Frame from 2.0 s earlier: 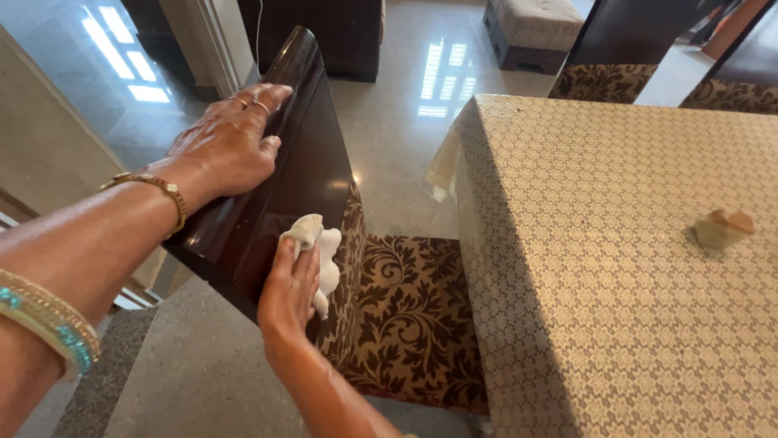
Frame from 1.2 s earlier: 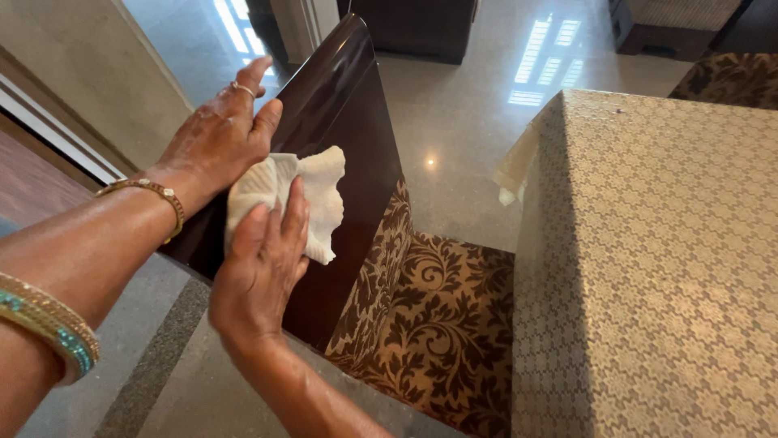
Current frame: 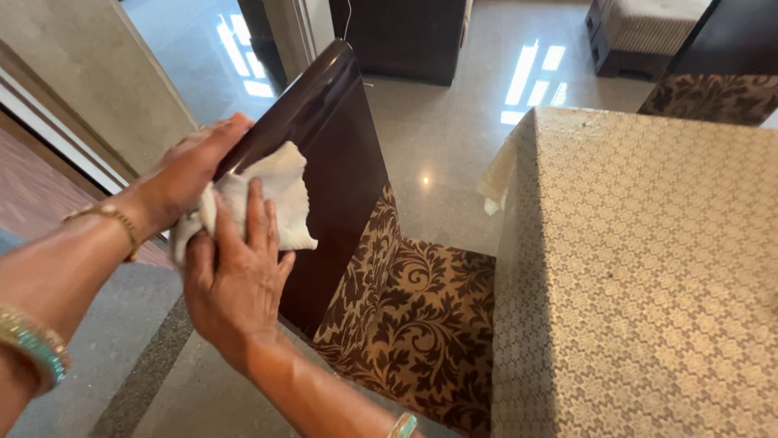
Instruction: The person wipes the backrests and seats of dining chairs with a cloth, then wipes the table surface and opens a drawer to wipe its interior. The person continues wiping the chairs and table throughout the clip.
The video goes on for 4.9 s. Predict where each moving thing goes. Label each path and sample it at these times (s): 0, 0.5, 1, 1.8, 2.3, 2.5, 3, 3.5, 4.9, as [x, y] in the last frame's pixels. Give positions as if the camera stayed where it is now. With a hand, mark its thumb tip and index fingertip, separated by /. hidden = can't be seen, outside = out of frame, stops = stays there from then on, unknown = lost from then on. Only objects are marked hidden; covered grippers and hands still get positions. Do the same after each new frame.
white cleaning cloth: [255, 204] [217, 213] [236, 218] [317, 127] [319, 127] [310, 140] [273, 182] [253, 246] [329, 274]
left hand: [238, 119]/[251, 120] [123, 137]/[223, 192] [143, 100]/[209, 152] [246, 70]/[286, 106] [202, 94]/[238, 122] [190, 112]/[239, 137] [181, 167]/[244, 189] [177, 216]/[217, 239] [291, 194]/[334, 192]
right hand: [201, 234]/[213, 188] [186, 188]/[196, 169] [189, 190]/[187, 154] [284, 100]/[332, 63] [280, 119]/[348, 87] [278, 137]/[347, 110] [229, 194]/[322, 158] [196, 289]/[289, 230] [320, 271]/[354, 256]

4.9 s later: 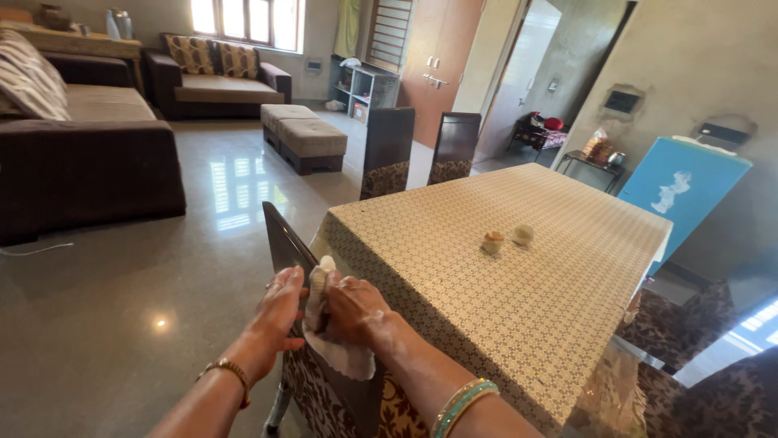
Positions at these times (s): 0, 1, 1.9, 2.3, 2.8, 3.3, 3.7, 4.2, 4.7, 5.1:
white cleaning cloth: [328, 319] [306, 259] [254, 215] [243, 214] [259, 195] [291, 160] [298, 143] [298, 135] [300, 127] [321, 119]
left hand: [300, 273]/[296, 272] [285, 223]/[291, 236] [261, 204]/[258, 211] [249, 201]/[251, 209] [255, 152]/[256, 166] [287, 146]/[287, 156] [290, 139]/[290, 146] [292, 120]/[289, 128] [312, 107]/[308, 117] [324, 104]/[326, 102]
right hand: [327, 318]/[334, 300] [296, 277]/[310, 274] [243, 224]/[266, 212] [244, 219]/[256, 217] [255, 186]/[269, 185] [298, 138]/[296, 152] [303, 130]/[302, 141] [306, 137]/[309, 147] [324, 137]/[325, 145] [338, 116]/[345, 122]

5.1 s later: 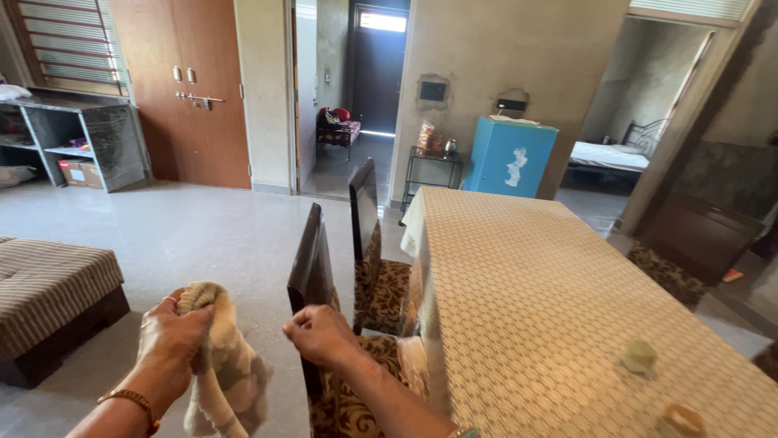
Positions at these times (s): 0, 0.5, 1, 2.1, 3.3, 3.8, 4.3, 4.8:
white cleaning cloth: [224, 359] [211, 304] [260, 258] [282, 253] [284, 256] [303, 264] [319, 257] [314, 258]
dark wooden dining chair with floral seat: [319, 328] [319, 328] [324, 321] [322, 314] [308, 322] [328, 319] [338, 313] [334, 304]
left hand: [211, 311]/[201, 296] [210, 252]/[201, 252] [268, 223]/[265, 229] [311, 222]/[308, 210] [313, 224]/[298, 205] [338, 229]/[319, 213] [347, 227]/[332, 211] [353, 221]/[344, 213]
right hand: [285, 326]/[296, 323] [240, 281]/[278, 249] [286, 275]/[319, 248] [295, 266]/[308, 272] [277, 249]/[288, 253] [307, 253]/[323, 258] [322, 246]/[337, 260] [330, 226]/[342, 252]

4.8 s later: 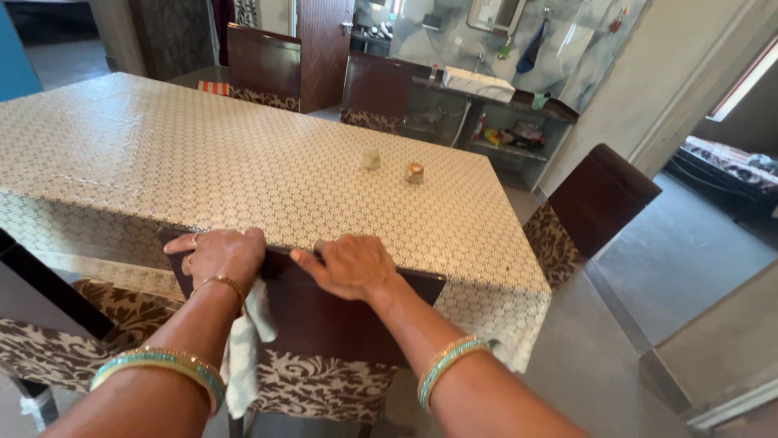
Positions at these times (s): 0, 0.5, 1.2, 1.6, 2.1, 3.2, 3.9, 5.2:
white cleaning cloth: [246, 341] [181, 379] outside outside outside outside outside outside
dark wooden dining chair with floral seat: [310, 341] [308, 354] [324, 333] stops
dark wooden dining chair with floral seat: [49, 328] [49, 328] outside outside outside outside outside outside
left hand: [250, 234]/[166, 252] [226, 254]/[203, 302] outside outside outside outside outside outside
right hand: [294, 255]/[330, 265] [305, 253]/[337, 287] outside/[25, 250] outside outside outside outside/[0, 217] outside

